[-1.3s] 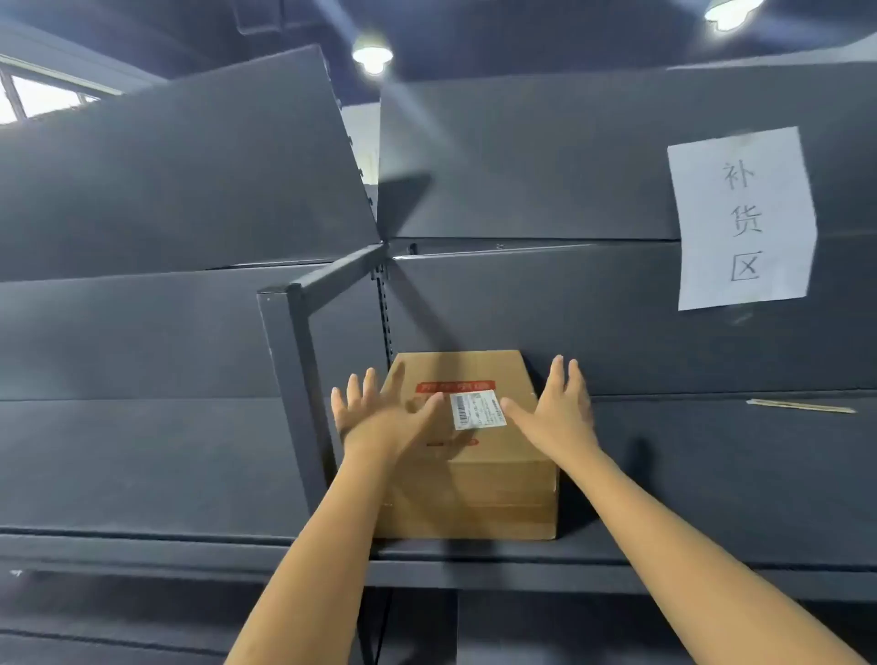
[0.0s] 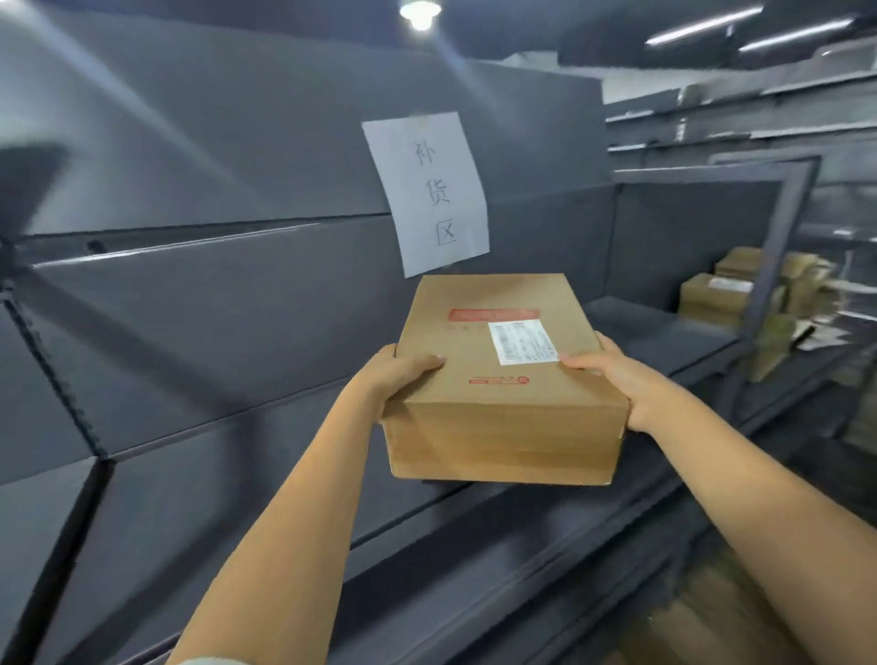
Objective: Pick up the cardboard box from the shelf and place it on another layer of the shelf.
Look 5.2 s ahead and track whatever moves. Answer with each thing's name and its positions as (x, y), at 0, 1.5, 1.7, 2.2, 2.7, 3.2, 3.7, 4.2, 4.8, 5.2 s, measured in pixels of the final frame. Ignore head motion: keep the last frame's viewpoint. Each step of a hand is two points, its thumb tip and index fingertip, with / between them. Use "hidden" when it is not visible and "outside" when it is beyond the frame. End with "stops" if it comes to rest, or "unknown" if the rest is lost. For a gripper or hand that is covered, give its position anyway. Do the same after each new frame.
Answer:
large flat cardboard box with red logo: (500, 373) outside outside outside outside outside outside outside outside (820, 298)
left hand: (449, 353)/(436, 359) outside outside outside outside outside outside outside/(837, 366) (838, 345)/(798, 347) (759, 343)/(727, 346)
right hand: (555, 360)/(563, 337) outside outside outside outside outside outside outside (859, 326)/(826, 315) (779, 322)/(758, 312)

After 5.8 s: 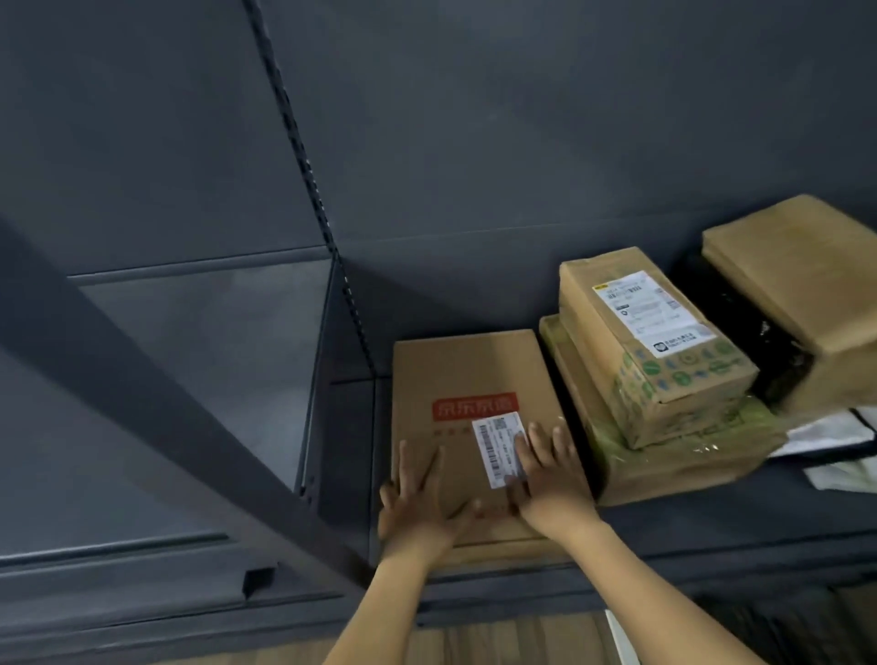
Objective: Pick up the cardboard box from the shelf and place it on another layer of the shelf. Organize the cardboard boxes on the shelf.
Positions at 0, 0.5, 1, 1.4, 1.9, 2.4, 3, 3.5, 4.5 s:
large flat cardboard box with red logo: (477, 436) (479, 422) (546, 456) stops
narrow cardboard box with green and blue icons: (654, 343) (654, 343) (654, 343) (638, 324) (567, 307) (572, 282) (602, 262) (607, 300) (496, 356)
left hand: (478, 493)/(439, 440) (477, 473)/(443, 424) (547, 363)/(496, 352) (676, 354)/(614, 318) (590, 382)/(533, 326) (537, 381)/(541, 350) (717, 377)/(542, 257) (645, 402)/(518, 310) (444, 385)/(445, 352)
right hand: (510, 467)/(520, 426) (505, 444)/(516, 429) (640, 340)/(619, 303) (689, 350)/(690, 319) (666, 394)/(653, 305) (579, 445)/(624, 296) (665, 362)/(591, 336) (670, 407)/(660, 312) (520, 363)/(507, 351)

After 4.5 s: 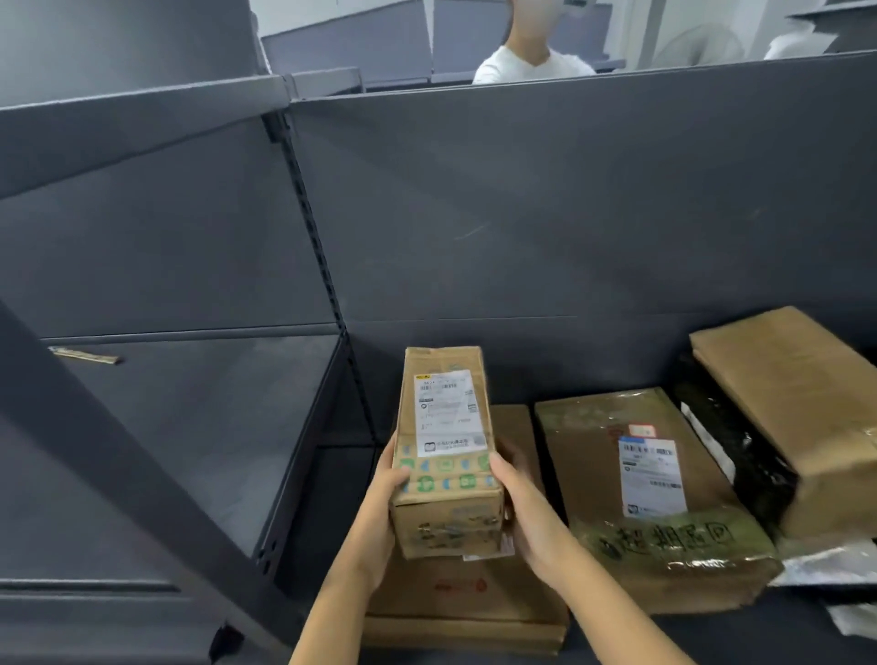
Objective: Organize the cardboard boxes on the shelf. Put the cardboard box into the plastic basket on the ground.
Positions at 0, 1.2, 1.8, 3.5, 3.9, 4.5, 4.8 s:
narrow cardboard box with green and blue icons: (447, 446) (412, 430) stops
wide cardboard box with yellow-green tape and handwriting: (651, 494) (651, 494) (641, 501) (532, 377) (560, 355) (621, 349) (615, 381)
left hand: (410, 465)/(419, 433) (389, 449)/(359, 427) (598, 519)/(582, 522) (421, 404)/(437, 391) (425, 379)/(458, 381) (499, 386)/(499, 305) (493, 473)/(493, 381)
right hand: (480, 453)/(479, 438) (480, 474)/(487, 452) (710, 532)/(754, 541) (630, 453)/(639, 358) (683, 374)/(681, 303) (736, 394)/(727, 333) (734, 447)/(745, 391)

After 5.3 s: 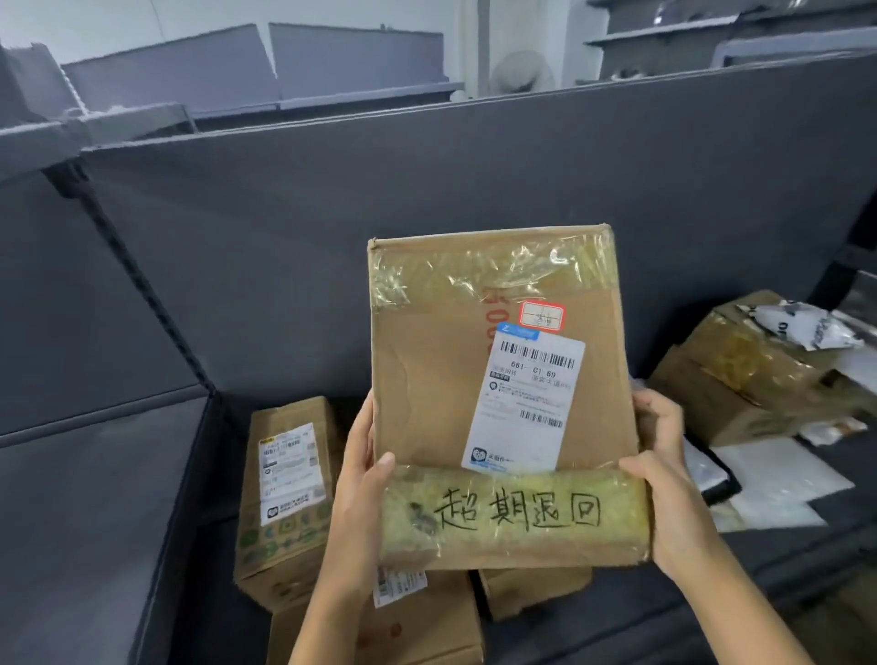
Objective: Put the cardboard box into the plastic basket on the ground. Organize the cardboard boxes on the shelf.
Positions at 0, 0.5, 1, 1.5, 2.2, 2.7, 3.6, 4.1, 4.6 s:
wide cardboard box with yellow-green tape and handwriting: (504, 398) outside outside outside outside outside outside outside hidden
left hand: (402, 459)/(381, 385) (795, 501)/(799, 430) outside outside outside outside outside (723, 488)/(708, 495) (460, 498)/(456, 503)
right hand: (620, 464)/(617, 398) outside outside outside outside outside outside (767, 484)/(757, 468) (541, 473)/(537, 454)

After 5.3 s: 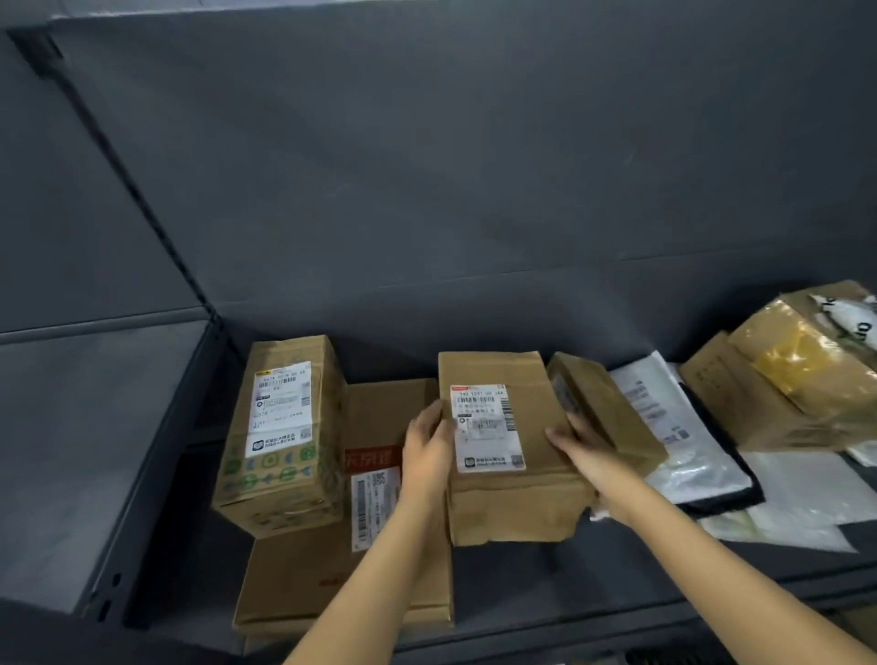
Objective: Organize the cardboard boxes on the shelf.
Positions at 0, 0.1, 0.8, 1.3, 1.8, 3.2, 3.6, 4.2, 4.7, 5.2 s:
plain cardboard box with red-topped shipping label: (507, 441) (516, 406) (515, 314) (496, 333) (477, 338) (400, 422) (387, 418) stops
small cardboard box with black handwriting beside label: (607, 411) (607, 411) (607, 411) (607, 411) (607, 411) (607, 411) (607, 411) (562, 433) (568, 392) (565, 382)
left hand: (461, 412)/(451, 397) (454, 384)/(448, 358) (438, 343)/(431, 299) (437, 339)/(433, 319) (401, 376)/(426, 361) (348, 435)/(346, 389) (338, 420)/(319, 382) (483, 390)/(460, 328) (530, 399)/(499, 351) (536, 395)/(542, 362)
right hand: (541, 422)/(546, 402) (553, 392)/(563, 367) (582, 361)/(572, 294) (545, 328)/(550, 281) (492, 424)/(529, 312) (432, 418)/(449, 376) (419, 401)/(436, 365) (527, 423)/(562, 385) (596, 407)/(611, 376) (607, 417)/(610, 384)

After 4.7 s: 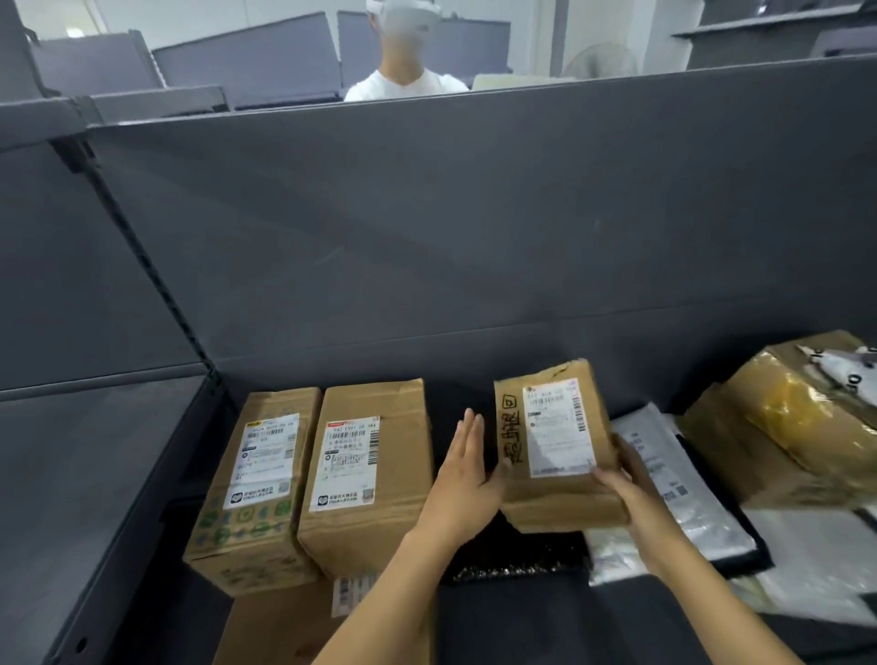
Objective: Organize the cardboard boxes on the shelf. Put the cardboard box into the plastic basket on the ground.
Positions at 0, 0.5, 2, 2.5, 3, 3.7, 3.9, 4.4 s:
small cardboard box with black handwriting beside label: (558, 446) (550, 437) (554, 427) (562, 488) (602, 482) outside outside outside
left hand: (510, 455)/(481, 406) (514, 451)/(519, 417) (488, 394)/(481, 382) (548, 458)/(522, 405) (580, 459)/(568, 436) outside outside outside
right hand: (579, 463)/(596, 431) (583, 475)/(591, 440) (628, 451)/(629, 397) (620, 447)/(618, 375) (663, 504)/(680, 441) outside outside outside

